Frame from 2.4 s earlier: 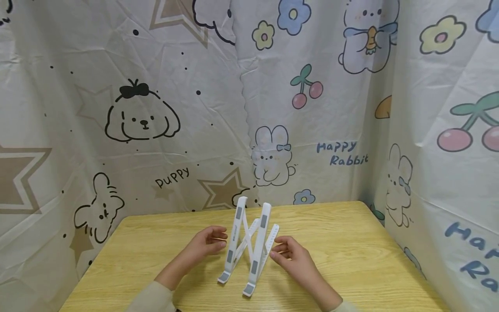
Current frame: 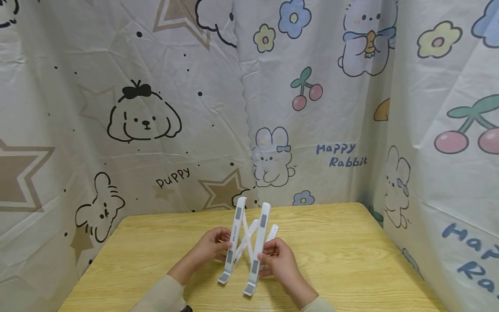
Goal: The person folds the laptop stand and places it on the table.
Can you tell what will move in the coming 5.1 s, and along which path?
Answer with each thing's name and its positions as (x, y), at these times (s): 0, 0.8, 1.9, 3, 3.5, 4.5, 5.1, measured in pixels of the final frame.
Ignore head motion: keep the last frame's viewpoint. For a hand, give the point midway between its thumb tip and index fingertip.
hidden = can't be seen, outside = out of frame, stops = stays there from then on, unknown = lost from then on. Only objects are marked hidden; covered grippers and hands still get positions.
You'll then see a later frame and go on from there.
white folding laptop stand: (248, 244) (251, 245) (260, 243) stops
left hand: (234, 236) (236, 240) (245, 243) (246, 245) (247, 245) (249, 243) (252, 242)
right hand: (259, 248) (264, 245) (274, 240) (275, 244) (272, 245) (268, 245) (266, 245)

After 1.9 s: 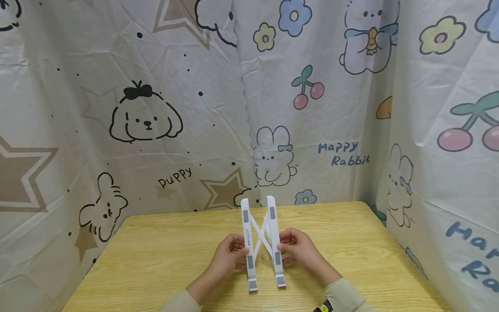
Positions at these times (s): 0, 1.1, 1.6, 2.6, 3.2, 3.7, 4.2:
right hand: (276, 239) (277, 243) (273, 244) (270, 244) stops

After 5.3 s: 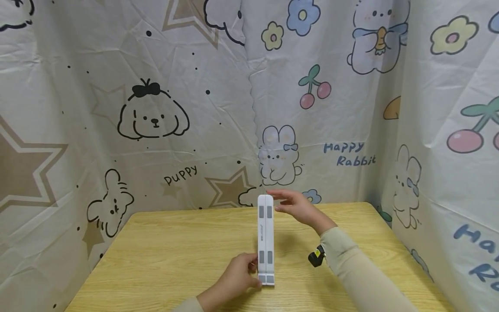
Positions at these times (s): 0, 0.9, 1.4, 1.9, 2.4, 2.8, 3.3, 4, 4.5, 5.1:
white folding laptop stand: (266, 240) (274, 240) (274, 240) (280, 241) (279, 240) (282, 241) stops
left hand: (261, 273) (262, 264) (264, 266) (262, 264) (267, 272) (266, 268) (259, 257) (256, 249) (270, 233) (288, 213)
right hand: (270, 198) (279, 201) (278, 199) (289, 202) (288, 201) (292, 204) (297, 207) (294, 203) (300, 207) (310, 229)

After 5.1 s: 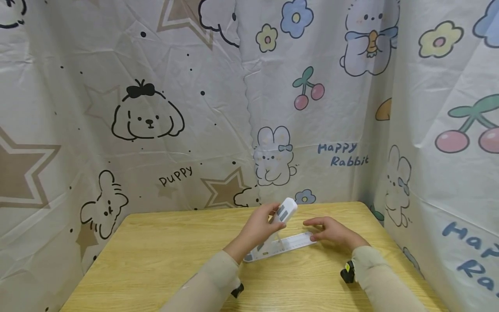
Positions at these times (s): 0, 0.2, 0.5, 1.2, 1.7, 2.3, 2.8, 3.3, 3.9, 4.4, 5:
white folding laptop stand: (277, 237) (276, 236) (277, 237) (278, 234) (278, 236) (278, 235) (278, 236) (277, 238) (275, 240) (271, 243) (265, 245)
left hand: (282, 213) (285, 211) (288, 209) (286, 208) (286, 209) (284, 208) (283, 209) (281, 211) (278, 213) (273, 215) (266, 215)
right hand: (304, 228) (305, 230) (305, 232) (307, 243) (309, 243) (306, 250) (305, 249) (300, 258) (295, 257) (285, 260) (275, 262)

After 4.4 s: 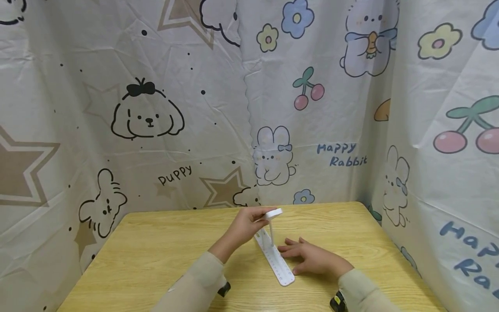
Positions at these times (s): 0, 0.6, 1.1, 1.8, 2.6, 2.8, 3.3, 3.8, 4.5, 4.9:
white folding laptop stand: (270, 243) (265, 245) (261, 245) stops
left hand: (272, 214) (266, 215) (261, 215) (258, 215) (251, 219) (248, 223) (251, 237) (253, 242) stops
right hand: (284, 260) (274, 261) (267, 263) (264, 264) (266, 240) (265, 237) (262, 239) stops

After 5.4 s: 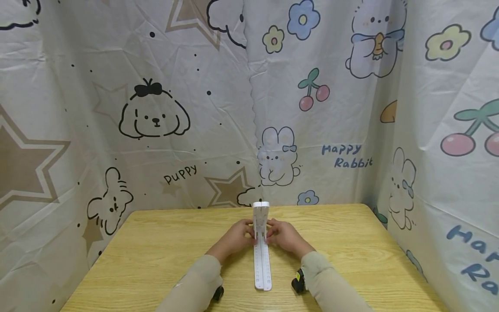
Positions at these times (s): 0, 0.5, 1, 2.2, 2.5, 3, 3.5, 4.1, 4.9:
left hand: (255, 240) (255, 236) (255, 231) (255, 222) (255, 223) (255, 225) (256, 227) (256, 232) (256, 235)
right hand: (266, 237) (264, 234) (264, 232) (263, 222) (262, 222) (263, 225) (263, 225) (262, 229) (262, 231)

